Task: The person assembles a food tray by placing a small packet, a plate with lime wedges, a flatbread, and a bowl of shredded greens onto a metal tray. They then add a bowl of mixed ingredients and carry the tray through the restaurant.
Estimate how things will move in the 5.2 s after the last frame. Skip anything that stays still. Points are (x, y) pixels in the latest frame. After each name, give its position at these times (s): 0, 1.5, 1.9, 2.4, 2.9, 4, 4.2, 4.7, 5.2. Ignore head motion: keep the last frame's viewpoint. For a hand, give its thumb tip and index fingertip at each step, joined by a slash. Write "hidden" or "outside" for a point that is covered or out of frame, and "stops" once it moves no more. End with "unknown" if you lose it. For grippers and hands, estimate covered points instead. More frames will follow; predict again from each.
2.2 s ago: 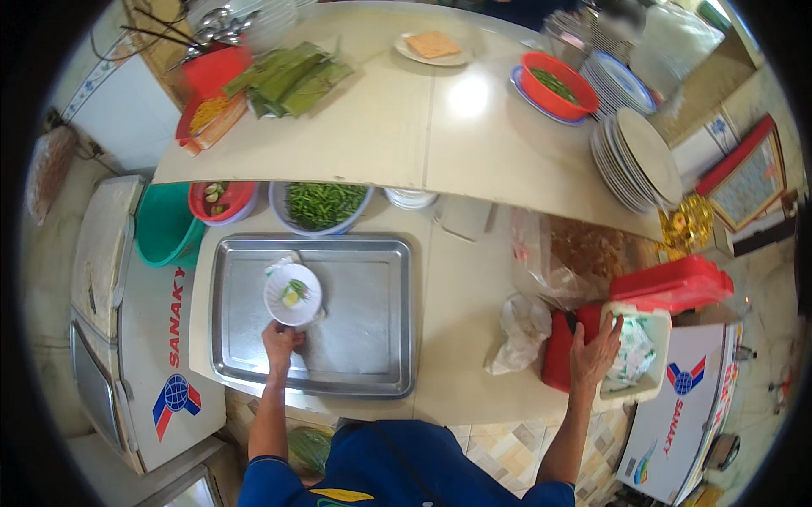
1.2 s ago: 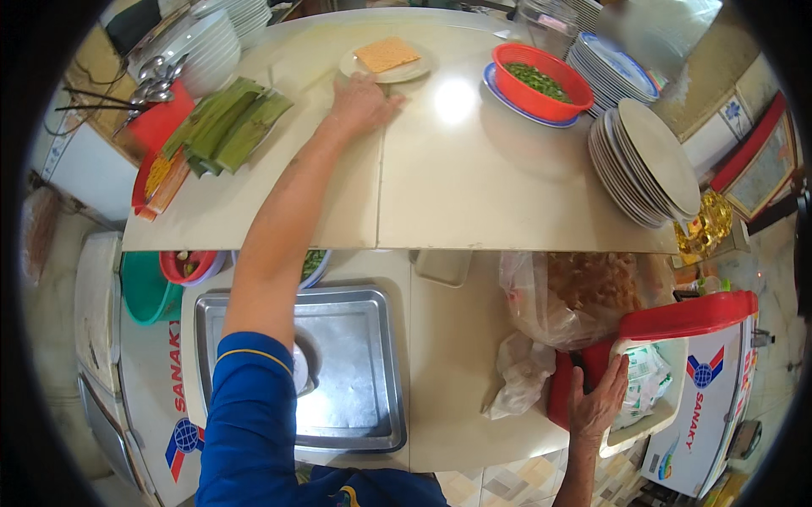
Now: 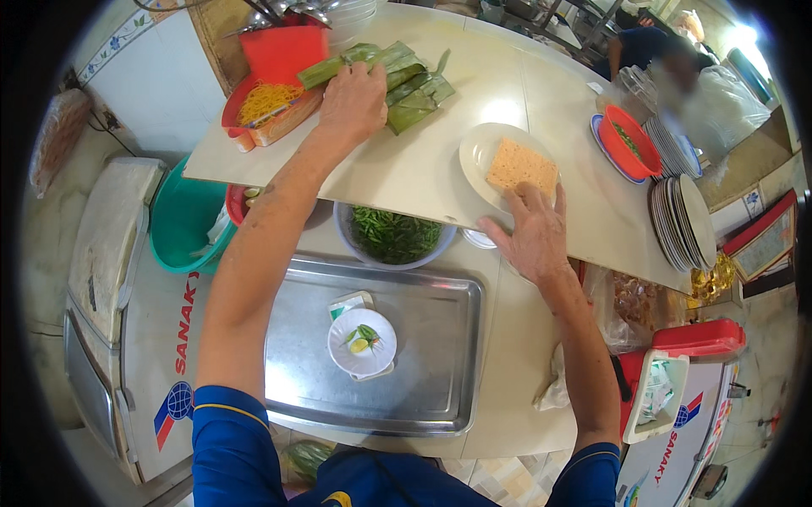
cream plate: (505, 166) (505, 166) (505, 166) (505, 166) (497, 163) (286, 330) (289, 325) (292, 315) (287, 321)
orange square flatbread: (521, 170) (504, 184) (504, 185) (524, 178) (508, 159) (276, 341) (282, 334) (290, 323) (288, 329)
banana leaf wrapped packet: hidden (427, 94) (422, 97) (450, 84) (476, 176) (288, 302) (294, 298) (299, 287) (290, 292)
left hand: (375, 95)/(374, 78) (402, 126)/(421, 100) (390, 123)/(397, 102) (433, 119)/(426, 100) (481, 144)/(456, 137) (256, 327)/(252, 320) (262, 321)/(257, 317) (268, 320)/(257, 320) (260, 344)/(254, 343)
right hand: (491, 216)/(511, 194) (512, 216)/(524, 192) (511, 217)/(523, 192) (550, 203)/(554, 185) (522, 183)/(539, 157) (399, 362)/(407, 348) (404, 362)/(405, 358) (382, 373)/(380, 374) (559, 230)/(549, 229)

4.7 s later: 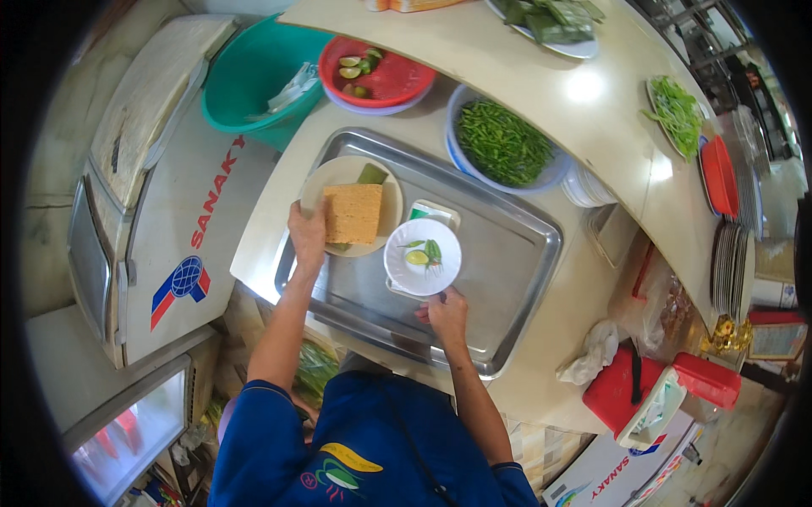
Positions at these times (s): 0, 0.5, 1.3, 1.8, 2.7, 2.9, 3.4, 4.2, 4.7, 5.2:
plate of shredded greens: hidden (695, 130) (666, 101) (670, 166) (501, 259) stops
left hand: (324, 204)/(308, 202) (308, 229)/(297, 227) (394, 299)/(380, 290) (391, 278)/(388, 274) (372, 277)/(369, 268) (372, 281)/(369, 272) (444, 307)/(440, 297) (501, 293)/(503, 284) (495, 293)/(496, 286) (480, 298)/(475, 282)
right hand: (431, 293)/(426, 294) (659, 221)/(649, 214) (671, 124)/(665, 119) (675, 226)/(673, 215) (521, 295)/(520, 285) (515, 308)/(520, 297) (475, 312)/(475, 308) (513, 288)/(514, 283) (534, 277)/(538, 270) (523, 275)/(535, 259)

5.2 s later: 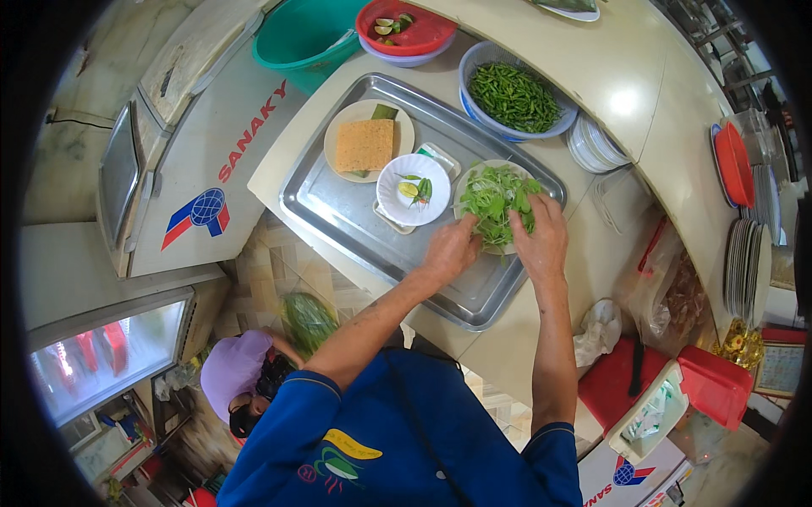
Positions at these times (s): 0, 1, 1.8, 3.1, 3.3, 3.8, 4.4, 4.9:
left hand: (475, 238)/(473, 222) (390, 228)/(371, 208) (416, 305)/(402, 277) (391, 282)/(378, 255) (379, 285)/(365, 255) (382, 291)/(368, 258) (393, 321)/(372, 296) (417, 399)/(402, 388)
right hand: (519, 214)/(532, 198) (504, 308)/(510, 303) (634, 387)/(654, 384) (639, 383)/(655, 388) (637, 381)/(656, 390) (638, 383)/(659, 389) (613, 385)/(644, 376) (589, 372)/(598, 349)

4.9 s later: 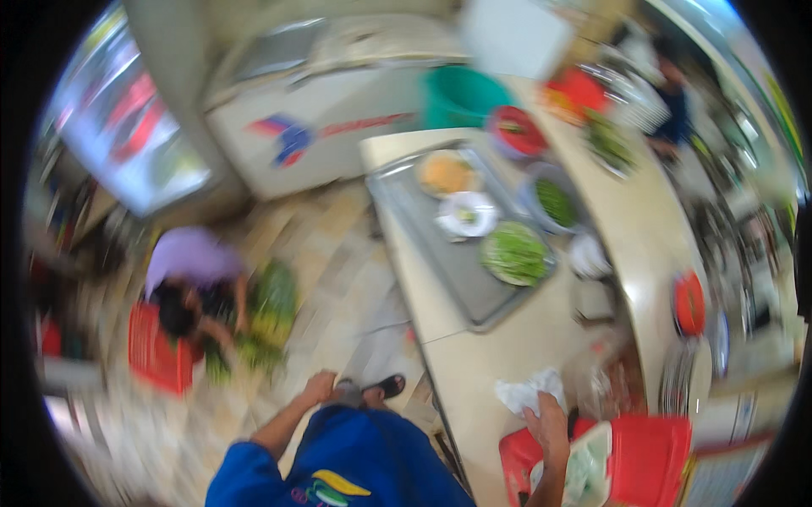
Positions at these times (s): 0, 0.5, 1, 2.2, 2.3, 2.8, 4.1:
left hand: (343, 391)/(334, 376) (321, 434)/(310, 430) (309, 453)/(302, 451) (311, 444)/(304, 442) (312, 443)/(307, 443) (314, 455)/(308, 458) (316, 452)/(309, 451)
right hand: (528, 412)/(541, 395) (535, 400)/(544, 386) (539, 392)/(548, 379) (546, 380)/(552, 370) (536, 377)/(542, 367) (537, 381)/(545, 372) (543, 384)/(549, 375)

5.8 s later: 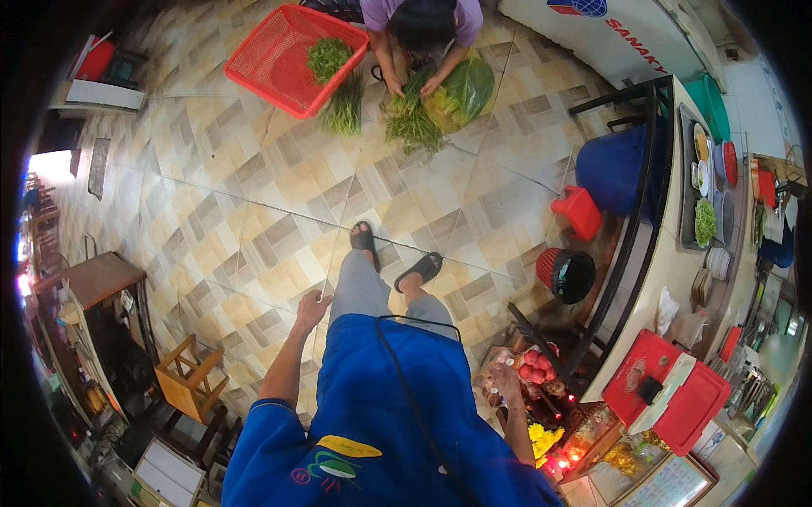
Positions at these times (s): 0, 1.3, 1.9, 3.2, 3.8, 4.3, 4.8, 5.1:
left hand: (330, 298)/(321, 296) (257, 252)/(252, 249) (258, 252)/(253, 247) (263, 243)/(259, 241) (279, 234)/(274, 230) (327, 234)/(317, 227) (383, 238)/(372, 229) (383, 234)/(369, 222)
right hand: (492, 373)/(492, 368) (415, 358)/(414, 361) (414, 350)/(411, 357) (416, 344)/(414, 351) (424, 346)/(423, 353) (449, 362)/(444, 369) (461, 376)/(458, 375) (464, 372)/(462, 372)

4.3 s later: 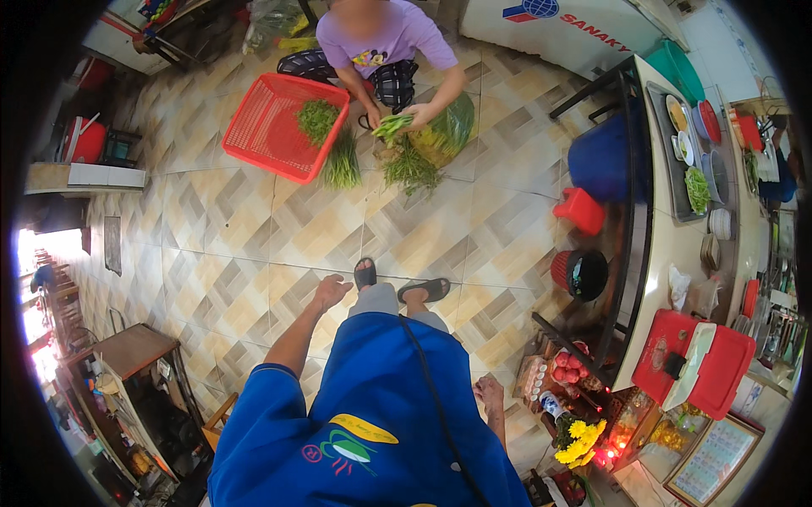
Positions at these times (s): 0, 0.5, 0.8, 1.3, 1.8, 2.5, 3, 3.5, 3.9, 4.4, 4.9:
left hand: (351, 286)/(340, 280) (401, 280)/(390, 273) (401, 276)/(387, 268) (406, 251)/(393, 245) (435, 217)/(423, 212) (521, 241)/(504, 243) (567, 181)/(553, 160) (492, 67)/(490, 37) (404, 91)/(377, 74) (431, 93)/(404, 82) (522, 206)/(505, 196)
right hand: (482, 379)/(478, 386) (496, 389)/(493, 389) (497, 385)/(496, 386) (520, 354)/(515, 356) (560, 329)/(562, 328) (698, 315)/(706, 317) (698, 308)/(700, 316) (684, 283)/(691, 289) (678, 248)/(689, 252) (676, 235)/(689, 239) (686, 274)/(699, 281)

